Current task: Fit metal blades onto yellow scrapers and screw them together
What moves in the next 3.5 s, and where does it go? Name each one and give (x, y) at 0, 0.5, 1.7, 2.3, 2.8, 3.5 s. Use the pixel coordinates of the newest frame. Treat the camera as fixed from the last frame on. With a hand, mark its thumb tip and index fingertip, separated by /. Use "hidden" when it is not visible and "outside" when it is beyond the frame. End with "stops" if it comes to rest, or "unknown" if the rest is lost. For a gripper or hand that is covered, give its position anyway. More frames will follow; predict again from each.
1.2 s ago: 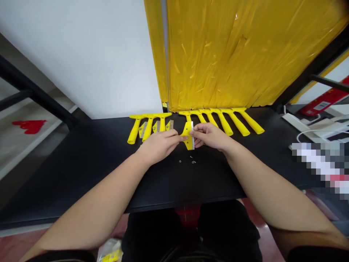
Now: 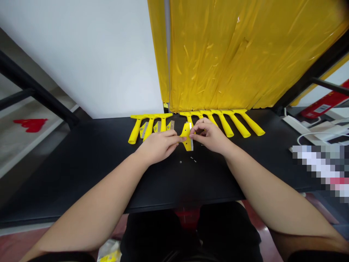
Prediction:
right hand: (190, 136)/(191, 135) (187, 135)/(197, 127) (187, 139)/(187, 140) (185, 146)/(188, 135) (184, 145)/(188, 136) (185, 140)/(193, 136)

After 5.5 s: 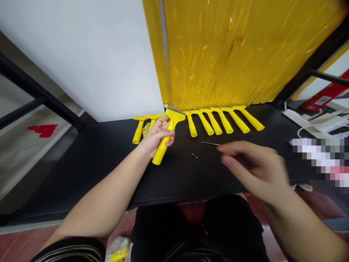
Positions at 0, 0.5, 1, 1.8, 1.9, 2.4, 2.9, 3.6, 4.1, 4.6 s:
small metal screw: (193, 154) (189, 138) (184, 121) (185, 124) (185, 124) (186, 126) hidden hidden hidden hidden
left hand: (173, 133)/(170, 120) (174, 131)/(169, 120) (175, 132)/(171, 120) (179, 136)/(175, 123) (179, 136)/(176, 123) (179, 135)/(174, 123) (179, 136)/(175, 124) (172, 129)/(166, 118) stops

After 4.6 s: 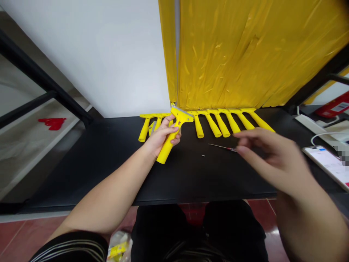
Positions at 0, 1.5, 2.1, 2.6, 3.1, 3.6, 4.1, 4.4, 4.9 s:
small screwdriver: (226, 148) (208, 119) (208, 120) (207, 120) (206, 121) (205, 123) stops
right hand: (244, 159)/(240, 149) (208, 123)/(208, 122) (209, 123)/(209, 123) (208, 124)/(208, 122) (206, 121)/(208, 126) (204, 124)/(205, 128) (203, 125)/(205, 126) (202, 126)/(204, 127) (201, 125)/(206, 131)

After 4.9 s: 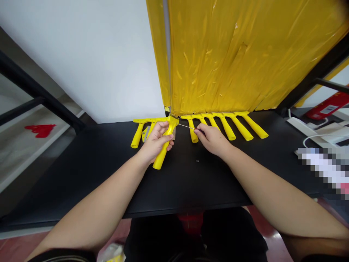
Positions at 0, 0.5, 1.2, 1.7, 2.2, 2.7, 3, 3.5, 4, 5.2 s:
yellow scraper with metal blade: (167, 138) (166, 138) (165, 138) (176, 153) (177, 153) (174, 149) (170, 140) (171, 142) stops
small screwdriver: (195, 130) (194, 134) (197, 157) (202, 135) (202, 134) (205, 129) (200, 126) (197, 129) stops
small metal screw: (197, 161) (197, 161) (193, 147) (189, 137) (189, 138) hidden hidden hidden hidden hidden
left hand: (175, 136)/(168, 128) (174, 137)/(167, 126) (172, 135)/(169, 124) (187, 150)/(184, 137) (188, 152)/(186, 140) (184, 147)/(180, 135) (178, 138)/(171, 128) (179, 140)/(173, 129) stops
right hand: (195, 131)/(200, 137) (195, 135)/(198, 141) (199, 160)/(199, 163) (189, 137)/(189, 138) (187, 138)/(194, 138) (193, 137)/(203, 129) (202, 131)/(203, 130) (199, 133)/(199, 134) (197, 130)/(196, 132) (199, 126)/(200, 134)

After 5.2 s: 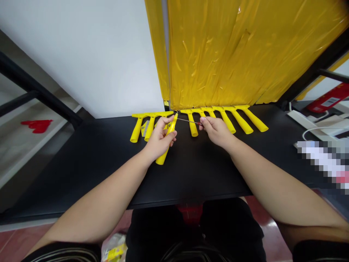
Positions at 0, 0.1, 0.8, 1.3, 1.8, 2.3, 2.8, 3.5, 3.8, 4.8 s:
yellow scraper with metal blade: (168, 137) (169, 136) (169, 136) (168, 135) (169, 133) (161, 129) (159, 130) (174, 130) (182, 122) (182, 122)
small screwdriver: (197, 123) (195, 122) (196, 123) (195, 121) (195, 125) (193, 147) (199, 161) stops
left hand: (178, 133)/(173, 122) (178, 132)/(172, 121) (178, 132)/(173, 123) (178, 132)/(171, 124) (177, 134)/(173, 124) (164, 121)/(158, 116) (164, 125)/(156, 119) (180, 128)/(179, 119) (184, 119)/(183, 114) (183, 135)/(187, 129)
right hand: (199, 119)/(199, 128) (196, 125)/(198, 125) (199, 121)/(201, 129) (195, 123)/(199, 129) (196, 121)/(204, 131) (196, 148)/(196, 148) (205, 164)/(204, 160) (192, 136)/(189, 133) stops

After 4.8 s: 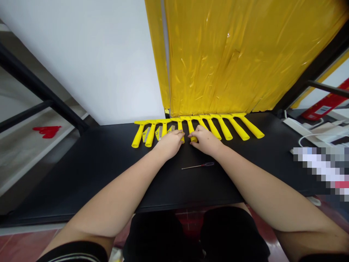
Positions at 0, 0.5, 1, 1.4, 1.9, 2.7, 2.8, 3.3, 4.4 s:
yellow scraper handle without blade: (165, 128) (165, 128) (165, 128) (165, 128) (165, 130) (201, 122) (200, 123) (213, 114) (210, 115)
metal blade with yellow clamp plate: (172, 130) (172, 130) (172, 130) (172, 130) (172, 130) (171, 132) (171, 132) (171, 133) (189, 159)
left hand: (182, 141)/(186, 135) (182, 141)/(185, 135) (183, 138)/(183, 132) (170, 132)/(165, 128) (167, 135)/(164, 130) (191, 139)/(192, 130) (183, 132)/(185, 125) (170, 138)/(172, 141) (183, 139)/(185, 134)
right hand: (191, 143)/(187, 138) (191, 143)/(187, 137) (192, 144)/(188, 135) (193, 140)/(191, 134) (196, 138)/(195, 137) (190, 128)/(190, 131) (193, 125)/(193, 130) (206, 115)/(208, 122) (203, 122)/(207, 127)

